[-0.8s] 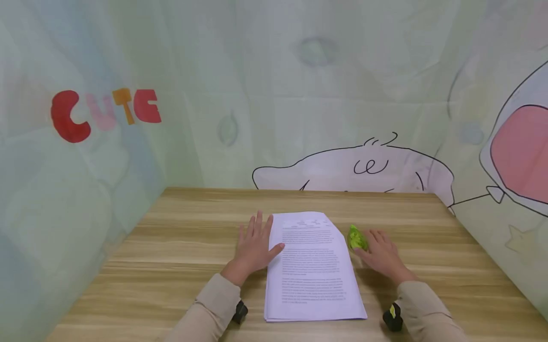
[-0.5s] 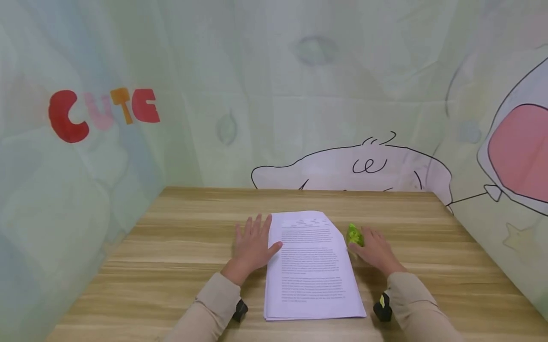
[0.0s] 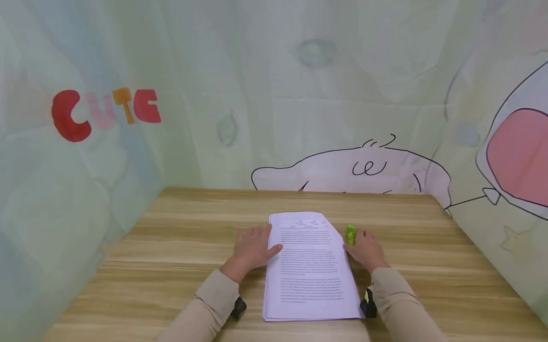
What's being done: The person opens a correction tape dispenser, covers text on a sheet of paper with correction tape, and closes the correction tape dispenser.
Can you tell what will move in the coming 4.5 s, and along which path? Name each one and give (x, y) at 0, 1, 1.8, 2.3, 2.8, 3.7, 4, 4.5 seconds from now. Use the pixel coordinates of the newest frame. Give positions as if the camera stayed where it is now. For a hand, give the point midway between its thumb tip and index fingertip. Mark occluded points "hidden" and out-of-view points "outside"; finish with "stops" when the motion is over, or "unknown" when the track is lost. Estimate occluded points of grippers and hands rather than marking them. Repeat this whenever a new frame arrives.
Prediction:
green and clear correction tape dispenser: (351, 235) (328, 237) (314, 242) (314, 246) (316, 243) (323, 230) (307, 228) (291, 225)
left hand: (266, 233) (284, 233) (292, 239) (289, 244) (291, 245) (296, 254) (295, 259) (295, 260)
right hand: (340, 238) (323, 233) (301, 243) (300, 247) (300, 241) (310, 228) (295, 228) (282, 223)

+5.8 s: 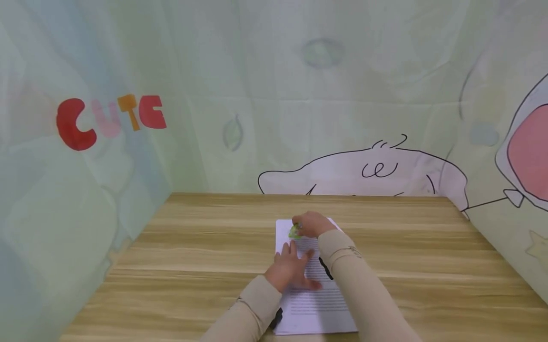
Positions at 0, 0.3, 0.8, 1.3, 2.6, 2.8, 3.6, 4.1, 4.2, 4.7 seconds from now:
green and clear correction tape dispenser: (295, 231) (296, 230) (295, 230) (297, 230) (302, 230) (302, 230) (312, 227) (316, 227) (314, 227) (309, 229)
right hand: (285, 229) (286, 228) (286, 229) (288, 229) (292, 228) (293, 228) (303, 225) (306, 225) (305, 226) (300, 228)

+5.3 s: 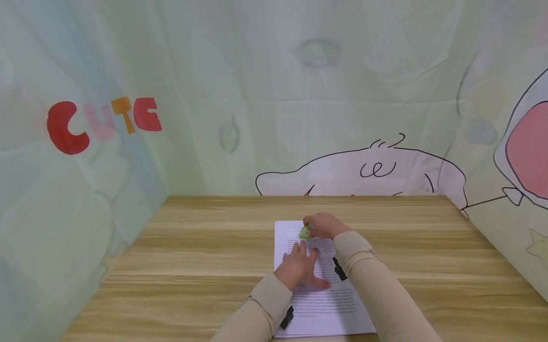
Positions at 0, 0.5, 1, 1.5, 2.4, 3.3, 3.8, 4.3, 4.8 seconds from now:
green and clear correction tape dispenser: (306, 231) (305, 232) (306, 232) (308, 232) (311, 231) (315, 231) (316, 231) (321, 229) (322, 232)
right hand: (296, 230) (296, 231) (297, 231) (298, 230) (301, 230) (305, 230) (307, 228) (314, 229) (315, 231)

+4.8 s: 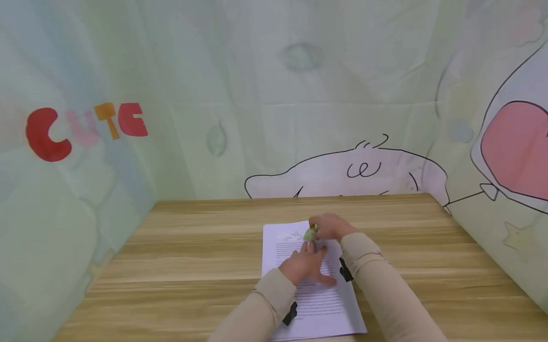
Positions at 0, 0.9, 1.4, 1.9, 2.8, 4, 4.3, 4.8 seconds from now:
green and clear correction tape dispenser: (311, 233) (310, 234) (310, 234) (311, 235) (316, 234) (321, 234) stops
right hand: (304, 232) (302, 233) (302, 234) (303, 233) (307, 232) (313, 231) stops

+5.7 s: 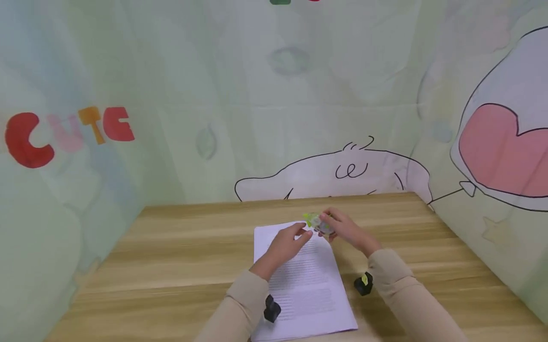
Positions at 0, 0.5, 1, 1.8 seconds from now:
green and clear correction tape dispenser: (319, 224) (314, 228) (313, 232) (315, 235)
left hand: (300, 229) (294, 231) (287, 232) (283, 230)
right hand: (307, 217) (302, 220) (304, 226) (305, 228)

